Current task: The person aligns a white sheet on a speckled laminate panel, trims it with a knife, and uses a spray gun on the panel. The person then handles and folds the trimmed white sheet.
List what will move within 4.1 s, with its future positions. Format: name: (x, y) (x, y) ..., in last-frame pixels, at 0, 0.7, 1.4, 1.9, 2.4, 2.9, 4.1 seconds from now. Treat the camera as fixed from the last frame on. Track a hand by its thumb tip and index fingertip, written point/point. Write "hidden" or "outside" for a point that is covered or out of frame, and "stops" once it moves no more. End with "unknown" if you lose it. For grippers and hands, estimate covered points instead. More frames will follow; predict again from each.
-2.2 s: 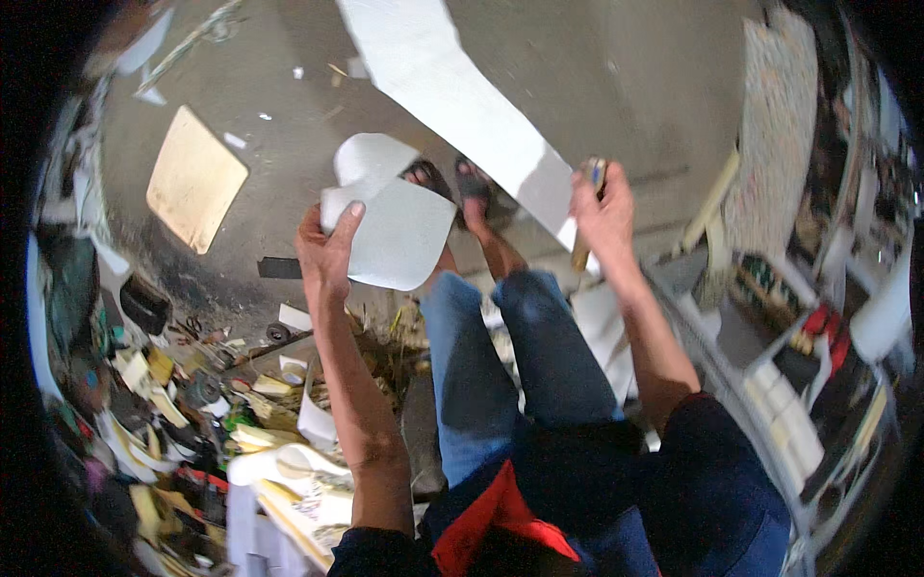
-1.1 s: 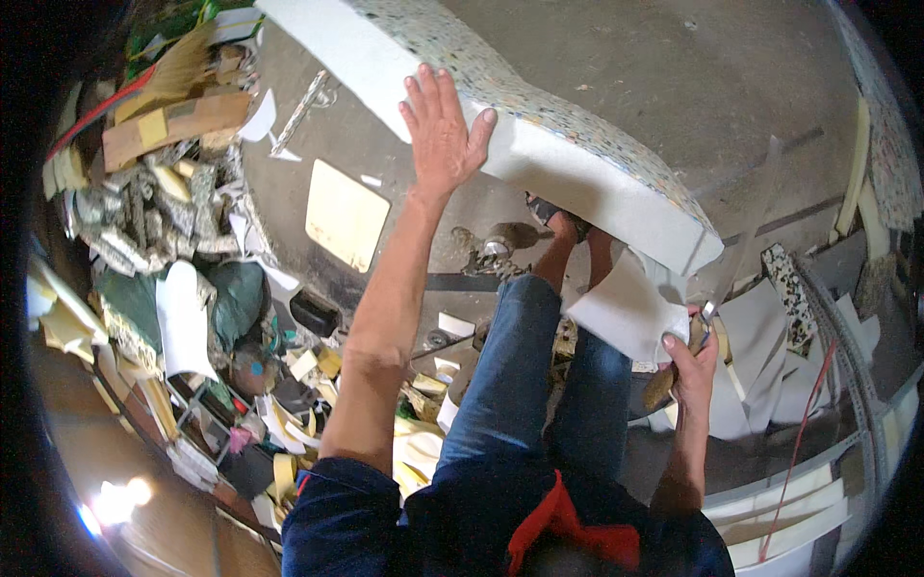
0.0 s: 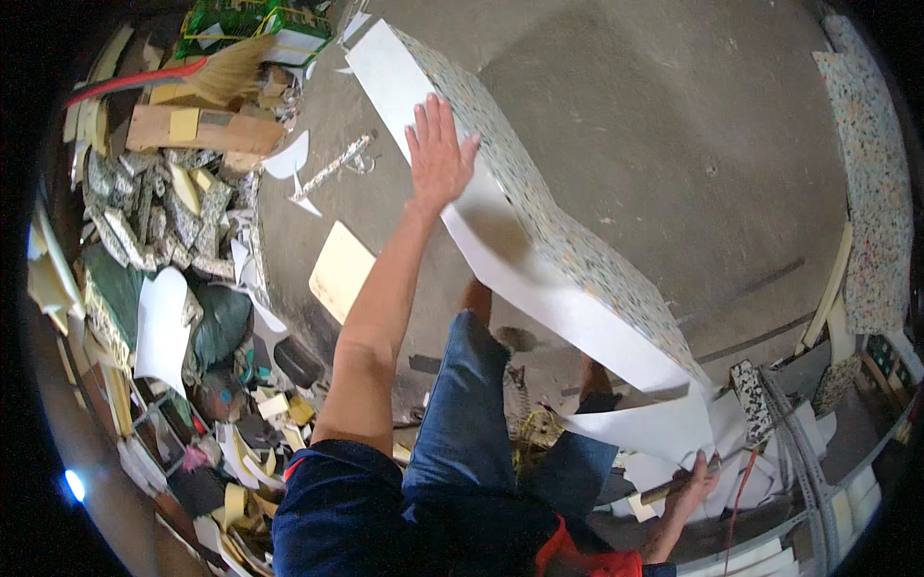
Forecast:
speckled foam and wood panel: (534, 231) (486, 193) (490, 181) (490, 181) (490, 181) (490, 181) (469, 163)
white sheet offcut: (657, 428) (580, 354) (515, 261) (355, 165) (266, 42) (296, 112) (296, 112)
long knife with wooden handle: (700, 469) (617, 386) (493, 244) (456, 56) (471, 53) (467, 57) (444, 37)
left hand: (477, 135)/(437, 100) (357, 48)/(358, 57) (437, 164)/(452, 165) (293, 77)/(311, 88) (298, 47)/(301, 42) (367, 21)/(369, 22) (379, 19)/(375, 22)
right hand: (701, 453)/(710, 450) (609, 361)/(626, 363) (482, 221)/(499, 216) (419, 92)/(449, 90) (494, 54)/(503, 45) (496, 53)/(509, 43) (468, 20)/(479, 7)

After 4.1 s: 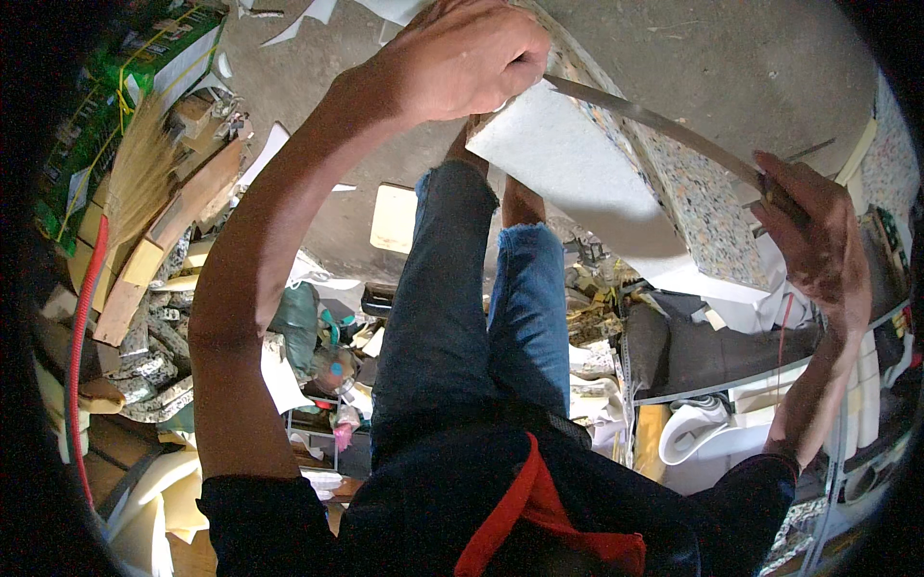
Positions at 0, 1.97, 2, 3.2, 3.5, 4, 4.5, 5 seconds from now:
speckled foam and wood panel: (621, 173) (612, 250) (612, 250) (659, 273) (672, 253) (669, 206) (661, 191) (689, 150)
long knife with wooden handle: (686, 140) (616, 376) (619, 372) (704, 328) (696, 313) (733, 223) (723, 216) (704, 259)
left hand: (529, 60)/(511, 62) (369, 284)/(366, 253) (342, 282)/(339, 256) (439, 9)/(456, 37) (414, 38)/(408, 35) (393, 15)/(378, 28) outside outside
right hand: (764, 210)/(765, 159) (550, 319)/(565, 306) (568, 317)/(578, 307) (672, 292)/(666, 292) (666, 298)/(661, 298) (726, 216)/(723, 221) (715, 219)/(714, 223) (728, 237)/(718, 241)

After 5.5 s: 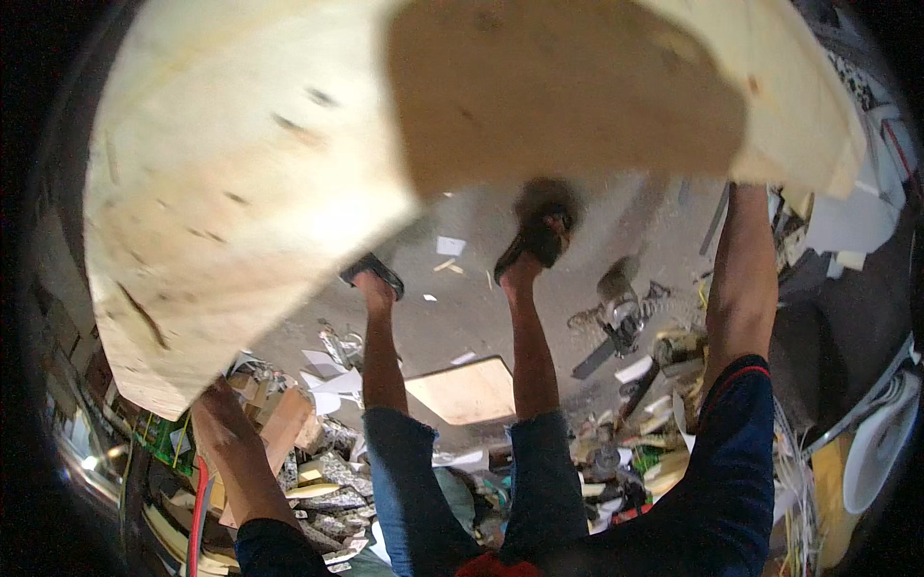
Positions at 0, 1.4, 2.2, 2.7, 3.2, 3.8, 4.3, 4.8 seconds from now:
speckled foam and wood panel: (433, 123) (255, 120) stops
metal spray gun: (621, 310) (621, 310) (694, 302) outside (271, 537) (266, 532) (272, 540) outside
left hand: (174, 281)/(201, 272) (302, 333)/(298, 327) (479, 475)/(439, 454) (458, 463)/(420, 443) (460, 469)/(428, 449) (462, 472)/(429, 450) (466, 468)/(433, 450) (471, 462)/(438, 445)
right hand: (796, 105)/(771, 80) (614, 329)/(607, 326) (689, 319)/(687, 304) (472, 559)/(479, 555) (290, 547)/(263, 544) (273, 552)/(263, 521) (285, 566)/(278, 527) outside

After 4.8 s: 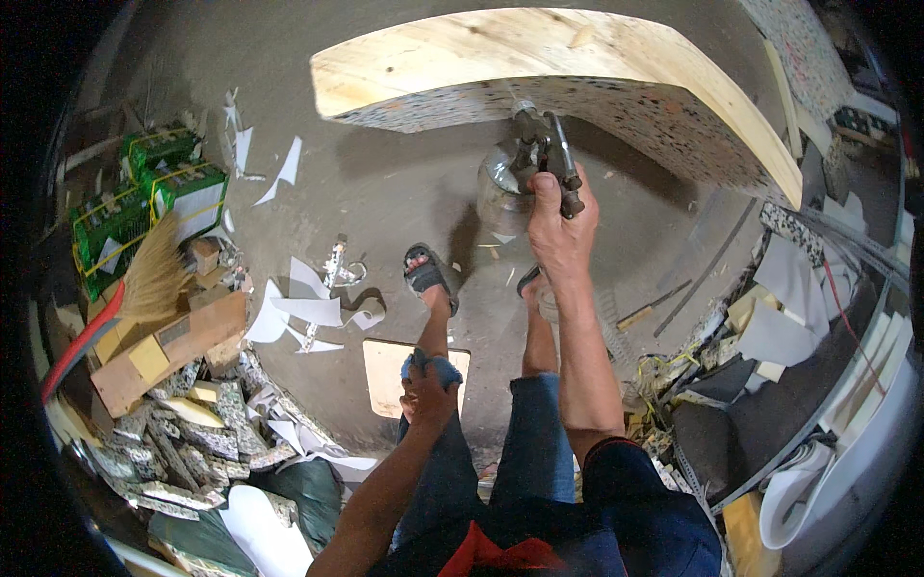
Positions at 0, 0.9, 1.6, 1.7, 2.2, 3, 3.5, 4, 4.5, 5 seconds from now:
metal spray gun: (528, 162) (666, 172) (638, 171) (650, 165) (589, 140) (410, 138) (453, 150) (577, 117) (660, 129) (709, 159)
left hand: (455, 388)/(426, 366) (459, 384)/(430, 361) (457, 382)/(427, 360) (457, 382)/(425, 360) (454, 383)/(425, 363) (450, 382)/(423, 362) (451, 380)/(421, 358) (457, 379)/(427, 360) (466, 384)/(432, 364) (475, 385)/(440, 363)
right hand: (534, 171)/(543, 161) (701, 176)/(685, 184) (690, 165)/(665, 176) (696, 156)/(670, 169) (612, 119)/(605, 142) (378, 130)/(407, 147) (437, 132)/(460, 159) (595, 92)/(591, 120) (709, 102)/(685, 128) (759, 150)/(733, 165)

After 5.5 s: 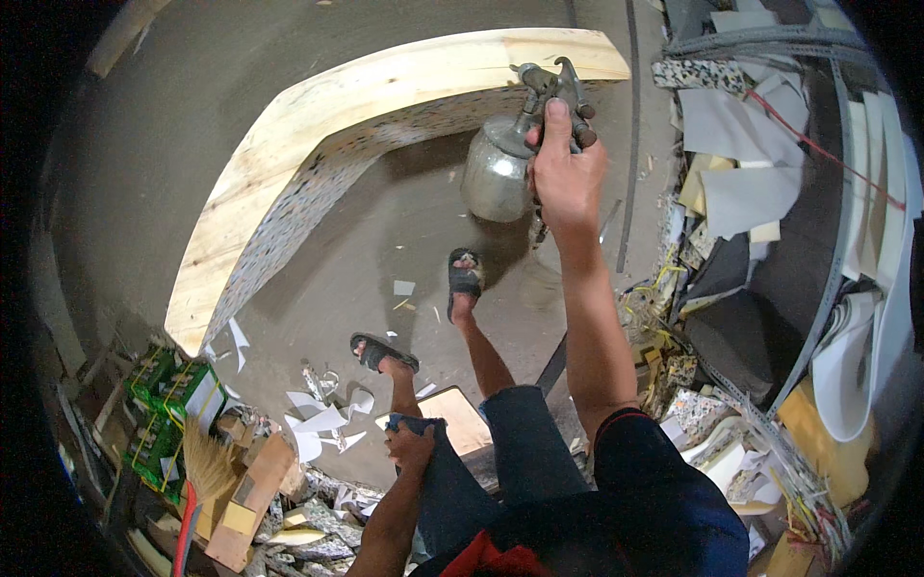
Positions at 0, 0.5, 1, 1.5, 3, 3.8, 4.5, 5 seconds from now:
metal spray gun: (523, 137) (592, 132) (621, 157) (556, 161) (474, 175) (613, 166) (338, 282) (450, 379)
left hand: (432, 430)/(400, 425) (431, 430)/(399, 424) (428, 430)/(397, 422) (428, 429)/(395, 422) (432, 432)/(399, 425) (434, 427)/(401, 419) (436, 437)/(411, 427) (426, 450)/(406, 439)
right hand: (550, 104)/(536, 124) (647, 100)/(621, 114) (658, 127)/(642, 144) (576, 144)/(572, 159) (483, 158)/(485, 176) (640, 161)/(627, 165) (314, 322)/(332, 318) (465, 408)/(467, 402)

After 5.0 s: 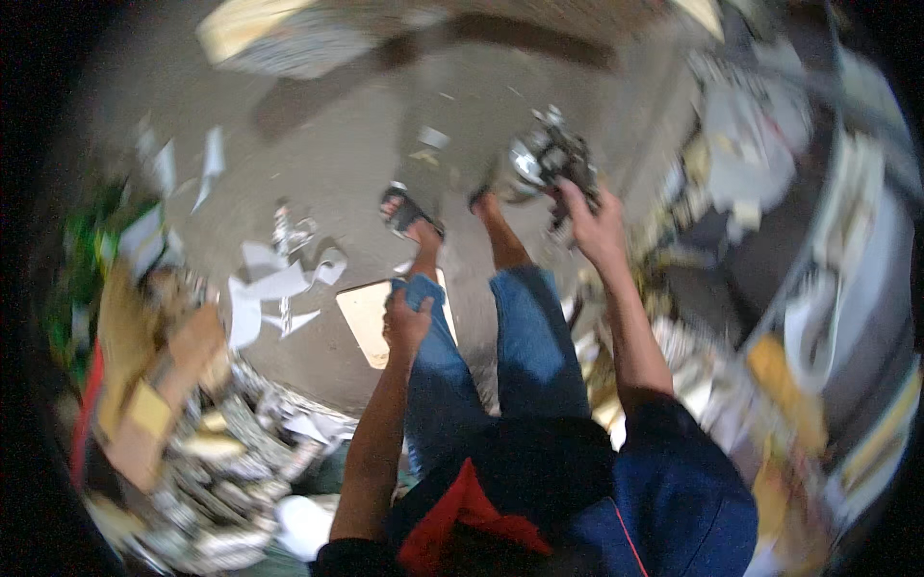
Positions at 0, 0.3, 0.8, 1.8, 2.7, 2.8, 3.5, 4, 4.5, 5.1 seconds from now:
white sheet offcut: (274, 280) (274, 280) (274, 280) (281, 281) (382, 244) (402, 237) (600, 212) (641, 290) (623, 343) (643, 407)
metal spray gun: (546, 162) (588, 233) (608, 219) stops
left hand: (428, 302)/(401, 290) (428, 315)/(399, 300) (466, 322)/(436, 310) (324, 270)/(322, 286) (391, 280)/(392, 273) (428, 278)/(428, 274) (550, 279)/(544, 263) (563, 335)/(559, 333) (535, 369)/(529, 365) (617, 325)/(607, 308)
right hand: (568, 185)/(562, 186) (596, 252)/(600, 256) (622, 229)/(616, 230) (533, 227)/(540, 226) (385, 219)/(406, 215) (417, 213)/(432, 202) (623, 219)/(610, 206) (652, 305)/(647, 292) (639, 380)/(631, 368) (630, 441)/(621, 434)

